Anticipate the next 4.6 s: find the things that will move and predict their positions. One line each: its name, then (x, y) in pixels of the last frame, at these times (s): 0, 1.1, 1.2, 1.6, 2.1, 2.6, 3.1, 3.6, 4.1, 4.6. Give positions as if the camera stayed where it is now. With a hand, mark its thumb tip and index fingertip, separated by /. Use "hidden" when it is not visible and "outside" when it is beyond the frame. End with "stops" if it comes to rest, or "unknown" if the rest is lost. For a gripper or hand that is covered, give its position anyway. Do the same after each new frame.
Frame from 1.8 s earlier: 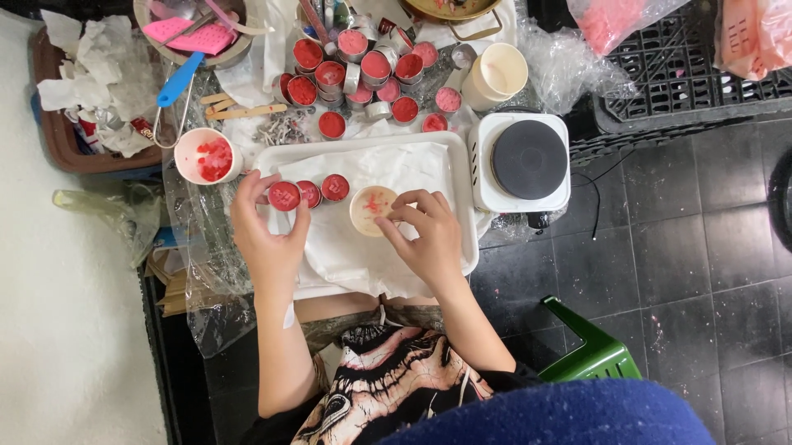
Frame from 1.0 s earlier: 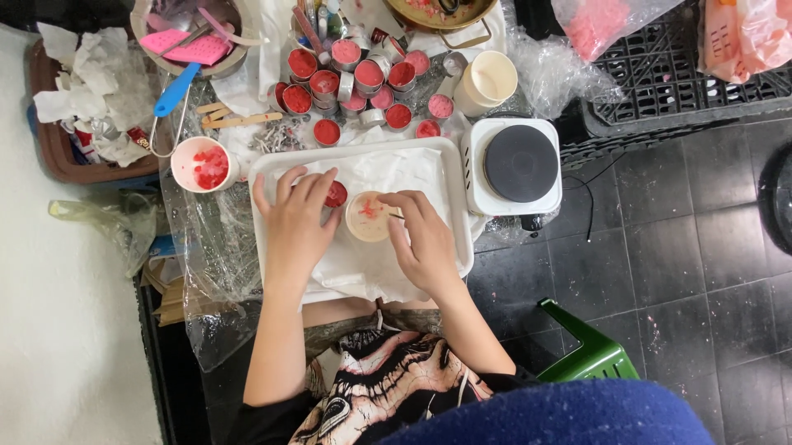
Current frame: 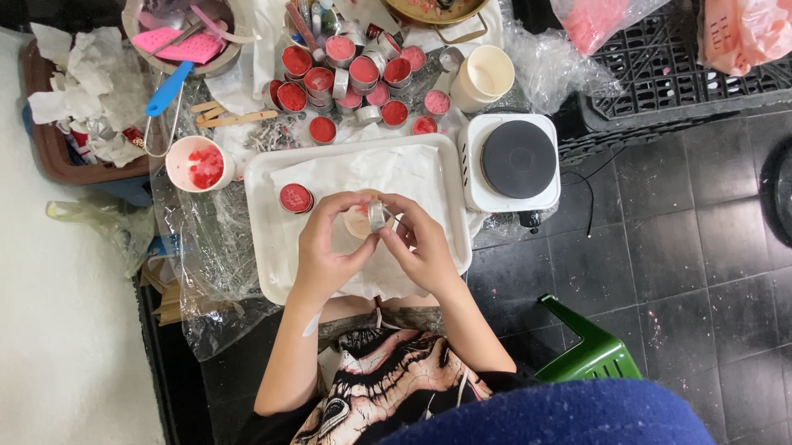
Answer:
red tealight with marked wax top: (375, 216) (335, 199) (323, 186) (331, 187) stops
smooth red tealight in metal tin: (322, 130) (322, 130) (322, 130) (322, 130) (359, 153) (368, 213) stops
thin small scraping stick: (394, 218) (373, 216) (384, 218) (375, 220) (397, 209) (388, 219) (384, 214) (384, 213) (382, 214) (389, 214)
left hand: (374, 234)/(359, 197) (352, 208)/(334, 182) (339, 200)/(319, 168) (326, 153)/(303, 131) (359, 173)/(355, 142) (365, 235)/(365, 194) (351, 210)/(386, 194) (351, 210)/(389, 202) (345, 214)/(382, 201) (356, 217)/(386, 204)
right hand: (383, 232)/(385, 198) (382, 221)/(380, 212) (386, 220)/(383, 210) (381, 225)/(378, 211) (398, 212)/(398, 204) (398, 224)/(392, 212) stops

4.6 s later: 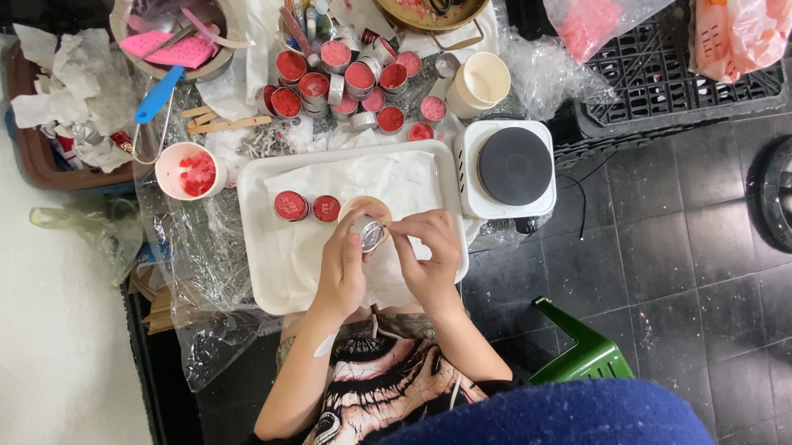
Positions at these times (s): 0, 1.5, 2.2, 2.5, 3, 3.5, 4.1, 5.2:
smooth red tealight in metal tin: (368, 232) (365, 227) (364, 224) (374, 226) (372, 226) (372, 228) (360, 227) (330, 214)
thin small scraping stick: (384, 227) (395, 225) (379, 232) (387, 221) (384, 226) (385, 227) (378, 226) (414, 230)
left hand: (351, 232)/(381, 217) (356, 236)/(374, 206) (365, 237)/(368, 202) (377, 240)/(377, 204) (370, 238)/(378, 205) (367, 240)/(380, 205) (355, 229)/(373, 211) (342, 224)/(331, 193)
right hand: (392, 232)/(391, 225) (392, 228)/(393, 221) (380, 236)/(379, 225) (391, 228)/(389, 219) (386, 236)/(387, 226) (390, 232)/(389, 224) (385, 232)/(383, 224) (406, 236)/(417, 219)

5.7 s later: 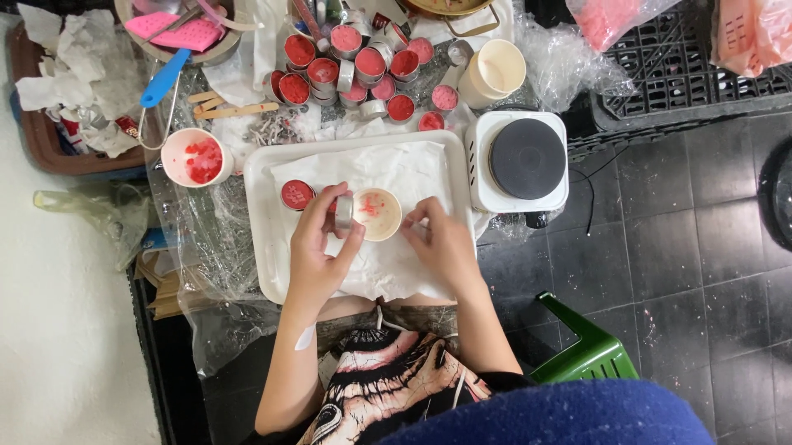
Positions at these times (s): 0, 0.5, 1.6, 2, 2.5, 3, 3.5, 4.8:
smooth red tealight in metal tin: (343, 211) (357, 213) (356, 214) (361, 217) (364, 220) (370, 223) (355, 215) (362, 228)
thin small scraping stick: (403, 219) (382, 215) (375, 215) (374, 231) (385, 224) (396, 217) (388, 211) hidden
left hand: (363, 228)/(347, 188) (375, 233)/(356, 193) (365, 231)/(356, 195) (371, 234)/(360, 193) (374, 231)/(367, 200) (382, 234)/(373, 198) (366, 228)/(355, 192) (380, 240)/(366, 210)
right hand: (405, 230)/(418, 217) (385, 231)/(389, 210) (392, 222)/(383, 211) (387, 233)/(383, 226) (383, 231)/(381, 225) (395, 217)/(392, 210) (397, 215)/(389, 199) (384, 238)/(382, 232)

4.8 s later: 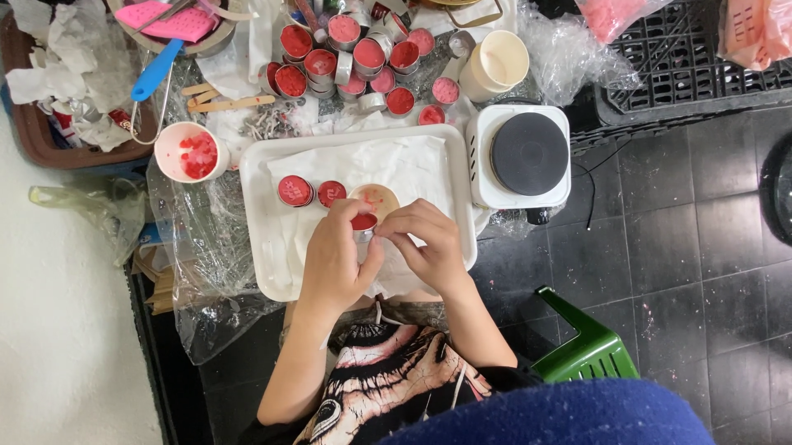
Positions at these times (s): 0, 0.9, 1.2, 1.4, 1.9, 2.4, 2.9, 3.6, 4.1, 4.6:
smooth red tealight in metal tin: (363, 224) (358, 223) (355, 218) (356, 218) (344, 212) (356, 217) (377, 231) (367, 223) stops
left hand: (380, 236)/(366, 205) (375, 236)/(361, 205) (374, 229)/(361, 196) (375, 225)/(350, 184) (370, 221)/(340, 188) (374, 227)/(355, 193) (390, 244)/(378, 206) (378, 232)/(368, 202) (379, 234)/(370, 208) (383, 238)/(370, 200)
right hand: (385, 234)/(382, 228) (399, 217)/(389, 206) (402, 217)/(382, 198) (405, 224)/(379, 200) (404, 218)/(381, 195) (391, 222)/(388, 217) (399, 209)/(393, 203) (398, 220)/(393, 213) stops

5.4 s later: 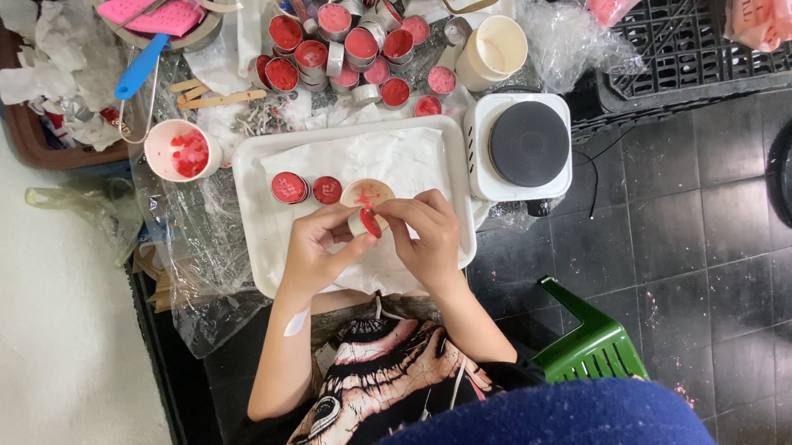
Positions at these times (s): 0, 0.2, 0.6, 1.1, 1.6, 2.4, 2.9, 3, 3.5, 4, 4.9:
smooth red tealight in metal tin: (365, 222) (362, 228) (354, 218) (361, 223) (360, 207) (382, 201) (376, 205) (369, 208) (363, 207) (357, 207) (346, 203)
thin small scraping stick: (372, 211) (375, 210) (375, 211) (375, 211) (388, 212) hidden hidden hidden (378, 217) (390, 213) (381, 201)
left hand: (370, 238)/(371, 211) (368, 241)/(371, 212) (364, 239)/(350, 198) (373, 232)/(354, 201) (365, 220)/(346, 182) (379, 220)/(358, 202) (353, 212)/(352, 194) (375, 224)/(360, 193) (366, 224)/(350, 193) (359, 220)/(347, 190) (360, 221)/(341, 183)
right hand: (388, 214)/(380, 206) (386, 212)/(381, 206) (398, 215)/(372, 194) (375, 219)/(371, 205) (385, 214)/(380, 202) (405, 199)/(398, 200) (396, 204)/(392, 206) (389, 208)/(385, 208) (383, 219)/(383, 213) (389, 212)/(378, 201) (391, 209)/(384, 187)

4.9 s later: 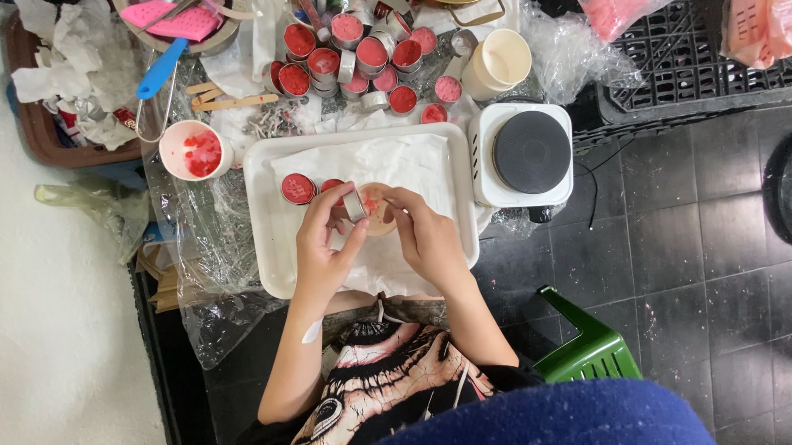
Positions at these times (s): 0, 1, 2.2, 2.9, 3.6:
smooth red tealight in metal tin: (354, 205) (368, 215) (355, 218) (361, 215) (375, 221)
thin small scraping stick: (389, 204) (380, 220) (389, 209) (381, 214) (379, 209)
left hand: (368, 223)/(350, 185) (378, 232)/(367, 189) (370, 233)/(336, 203) (373, 237)/(354, 196) (384, 238)/(365, 205)
right hand: (398, 213)/(391, 190) (388, 217)/(386, 213) (393, 213)/(395, 205) (397, 221)/(390, 211) (403, 219)/(388, 206)

